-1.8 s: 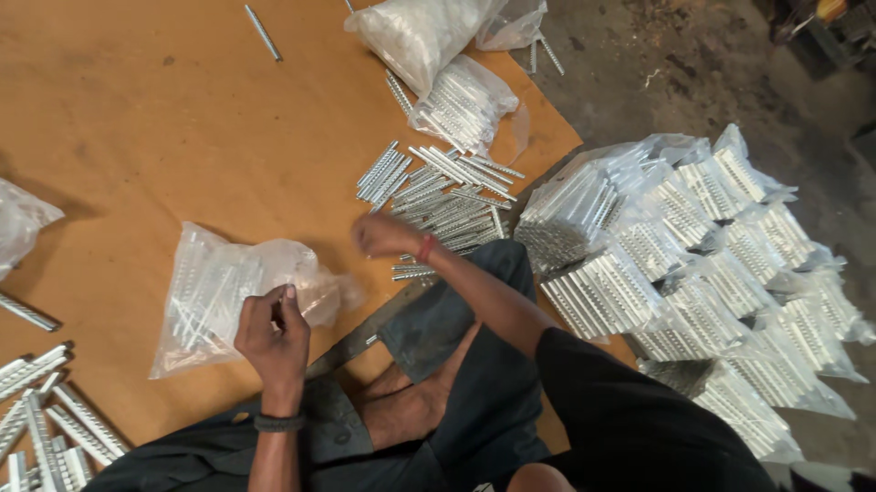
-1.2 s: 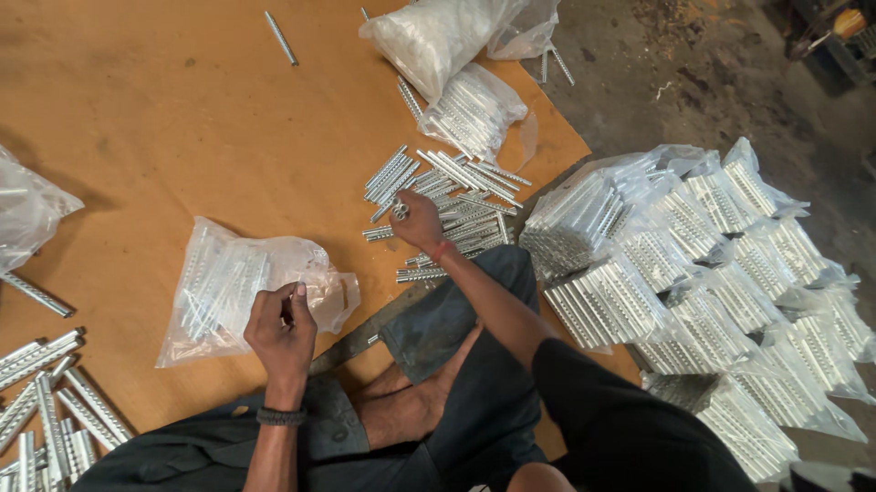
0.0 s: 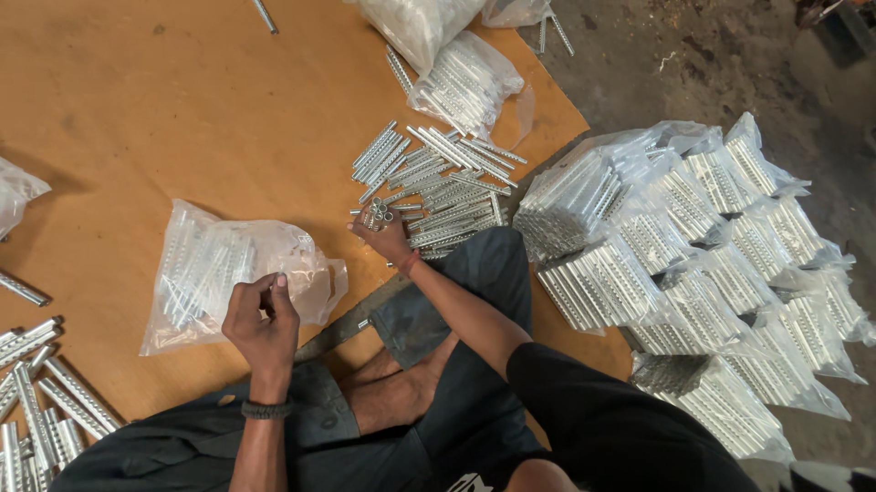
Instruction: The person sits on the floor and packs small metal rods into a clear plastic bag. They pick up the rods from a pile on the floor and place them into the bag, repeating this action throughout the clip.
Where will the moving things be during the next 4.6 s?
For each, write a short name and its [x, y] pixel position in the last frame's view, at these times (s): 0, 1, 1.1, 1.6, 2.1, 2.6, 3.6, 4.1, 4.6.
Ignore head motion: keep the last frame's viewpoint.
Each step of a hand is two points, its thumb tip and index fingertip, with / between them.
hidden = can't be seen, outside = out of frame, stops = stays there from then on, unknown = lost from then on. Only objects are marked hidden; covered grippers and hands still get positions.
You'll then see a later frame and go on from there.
clear plastic bag of rods: [233, 277] [139, 322] [128, 330] [73, 368] [2, 404] [68, 351] [76, 301] [87, 293] [98, 297]
bunch of metal rods: [376, 215] [296, 292] [283, 307] [152, 320] [67, 366] hidden hidden hidden hidden
bunch of metal rods: hidden hidden hidden hidden hidden [285, 195] [316, 156] [284, 236] [288, 244]
left hand: [279, 277]/[276, 277] [208, 309]/[204, 307] [200, 314]/[196, 312] [186, 351]/[182, 342] [125, 385]/[121, 377] [160, 335]/[157, 330] [172, 296]/[171, 290] [176, 293]/[174, 287] [186, 297]/[184, 291]
right hand: [349, 225]/[360, 226] [280, 323]/[286, 307] [265, 332]/[270, 320] [158, 323]/[153, 328] [80, 383]/[80, 380] [282, 222]/[268, 214] [296, 173]/[307, 147] [261, 246]/[262, 241] [265, 256]/[270, 252]

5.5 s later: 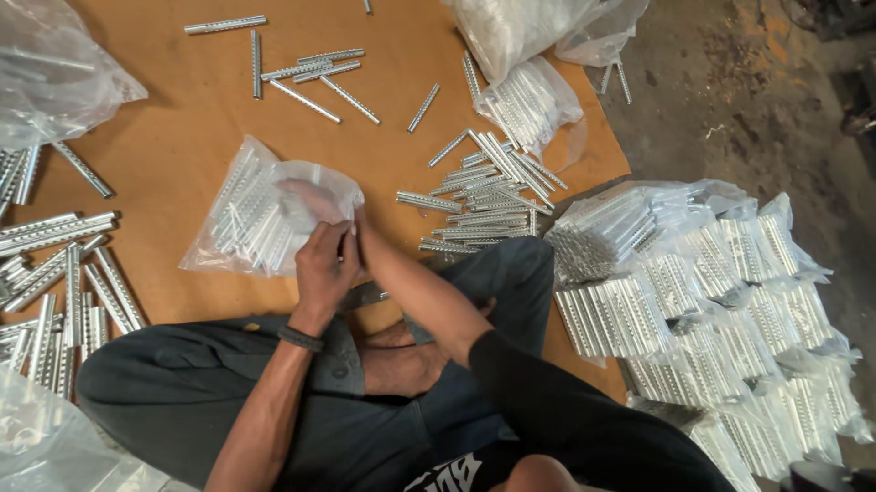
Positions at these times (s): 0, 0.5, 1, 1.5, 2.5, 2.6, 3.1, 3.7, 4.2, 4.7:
clear plastic bag of rods: [270, 216] [278, 200] [317, 185] [324, 187] [327, 195] [326, 189] [329, 192] [331, 187] [326, 199] [297, 202]
bunch of metal rods: hidden hidden [466, 177] [443, 211] [468, 164] [463, 168] [466, 173] [465, 172] [461, 181] [418, 220]
left hand: [349, 234]/[349, 224] [343, 216]/[343, 212] [376, 206]/[374, 203] [381, 205]/[379, 202] [384, 212]/[384, 209] [384, 208]/[382, 208] [384, 210]/[383, 208] [389, 208]/[386, 204] [386, 217]/[383, 215] [366, 217]/[366, 214]
right hand: [286, 199]/[275, 203] [401, 231]/[394, 234] [468, 185]/[472, 167] [445, 221]/[445, 198] [455, 161]/[458, 159] [442, 166]/[446, 169] [442, 165]/[454, 161] [444, 164]/[455, 169] [441, 181]/[446, 181] [408, 232]/[409, 225]

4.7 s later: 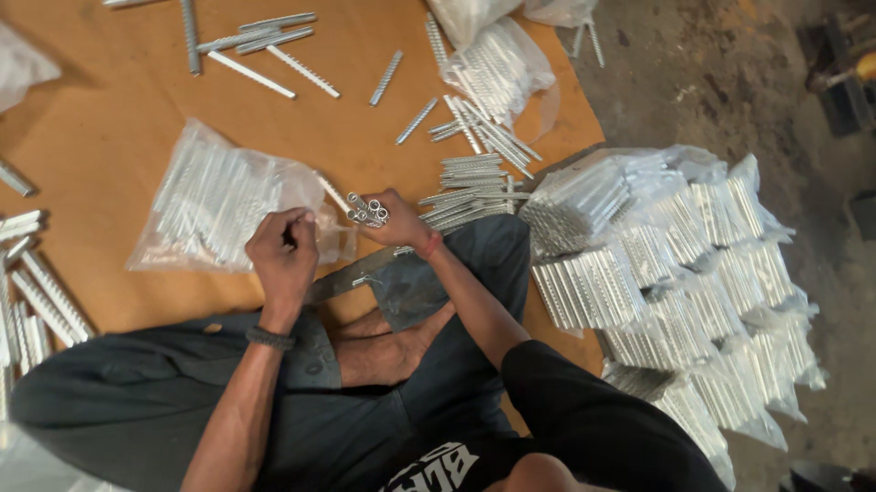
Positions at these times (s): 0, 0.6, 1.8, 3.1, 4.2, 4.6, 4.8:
clear plastic bag of rods: [229, 205] [185, 214] [205, 202] [235, 187] [239, 187] [239, 187] [229, 185]
bunch of metal rods: [367, 212] [340, 250] hidden hidden hidden hidden hidden
left hand: [306, 216]/[305, 212] [291, 223]/[290, 223] [311, 255]/[299, 227] [323, 241]/[317, 222] [325, 242]/[322, 222] [325, 241]/[321, 221] [320, 236]/[314, 216]
right hand: [357, 225]/[358, 217] [308, 251]/[305, 250] [401, 167]/[396, 169] [394, 171]/[405, 158] [390, 168]/[408, 158] [398, 166]/[408, 164] [388, 183]/[394, 180]

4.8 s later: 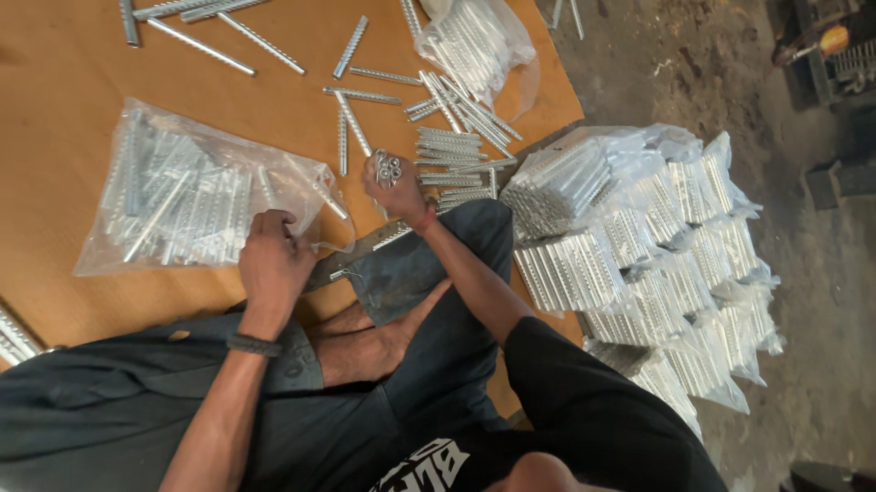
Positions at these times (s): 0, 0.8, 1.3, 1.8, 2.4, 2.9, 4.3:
clear plastic bag of rods: [196, 191] [148, 202] [150, 196] [184, 179] [192, 189] [178, 158] [172, 192]
bunch of metal rods: [387, 169] [234, 201] hidden hidden hidden hidden hidden
bunch of metal rods: hidden hidden hidden [339, 119] [328, 170] [366, 64] [329, 211]
left hand: [297, 238]/[289, 218] [281, 248]/[270, 241] [273, 240]/[261, 222] [292, 222]/[289, 209] [289, 229]/[287, 217] [289, 197]/[285, 188] [296, 208]/[283, 214]
right hand: [364, 179]/[371, 176] [188, 154]/[172, 164] [310, 209]/[284, 211] [314, 122]/[335, 98] [318, 170]/[321, 157] [365, 65]/[362, 45] [355, 229]/[351, 225]

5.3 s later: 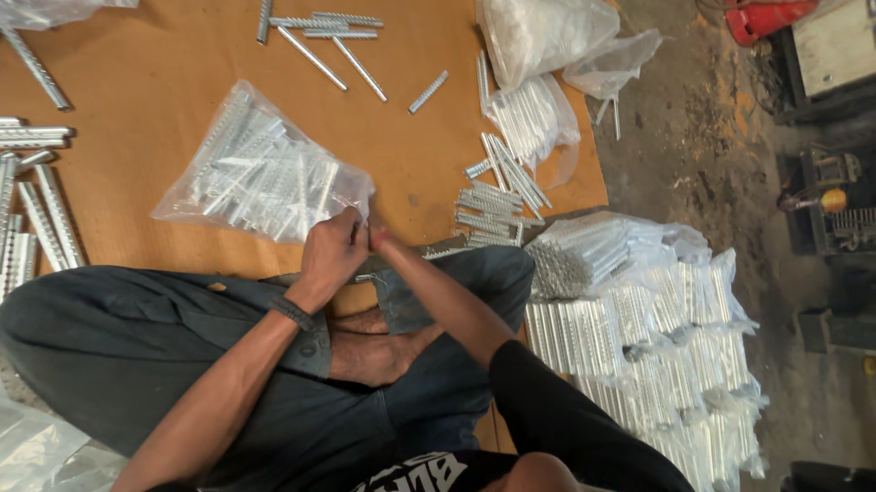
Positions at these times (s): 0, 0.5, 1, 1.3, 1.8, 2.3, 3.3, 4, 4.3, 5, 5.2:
clear plastic bag of rods: [260, 171] [293, 172] [301, 175] [296, 180] [290, 167] [321, 154] [265, 162] [245, 164] [263, 162] [285, 152] [315, 157]
bunch of metal rods: [487, 204] [487, 204] [495, 204] [492, 215] [498, 156] [455, 169] hidden hidden hidden hidden hidden
bunch of metal rods: hidden hidden hidden hidden hidden hidden hidden hidden [458, 209] [482, 201] [489, 199]
left hand: [364, 227]/[358, 224] [366, 218]/[359, 218] [375, 216]/[366, 218] [372, 223]/[365, 226] [373, 213]/[367, 216] [386, 200]/[377, 203] [371, 220]/[359, 209] [345, 198]/[341, 194] [353, 196]/[350, 194] [373, 206]/[366, 207] [376, 202]/[369, 207]
right hand: [337, 188]/[319, 185] [379, 226]/[356, 212] [486, 208]/[489, 178] [476, 213]/[485, 197] [483, 157]/[492, 142] [432, 165]/[441, 158] [310, 151]/[294, 149] [409, 197]/[396, 180] [453, 228]/[456, 202] [472, 219]/[473, 202] [482, 211]/[487, 191]

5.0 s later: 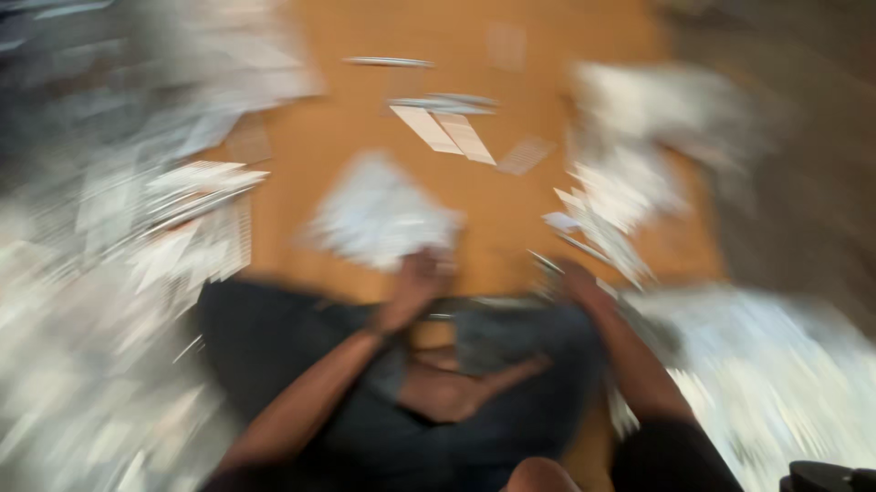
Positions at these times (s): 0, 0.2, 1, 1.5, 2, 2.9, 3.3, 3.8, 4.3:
clear plastic bag of rods: [381, 215] [400, 220] [418, 212] [404, 210] [404, 208] [398, 214] [381, 222] [387, 223] [399, 221]
bunch of metal rods: [557, 270] [565, 269] [540, 234] [557, 247] [555, 220] [491, 252] [445, 256] [453, 278] [417, 239]
left hand: [444, 263]/[439, 264] [445, 261]/[439, 264] [461, 250]/[454, 254] [455, 250]/[447, 254] [457, 251]/[449, 255] [453, 253]/[447, 252] [417, 236]/[414, 244] [445, 258]/[444, 259] [445, 263]/[438, 265]
right hand: [547, 287]/[550, 270] [556, 280]/[564, 261] [518, 228]/[528, 234] [555, 256]/[559, 250] [533, 225]/[542, 220] [480, 264]/[480, 254] [427, 257]/[425, 244] [432, 258]/[436, 239] [396, 240]/[392, 233]

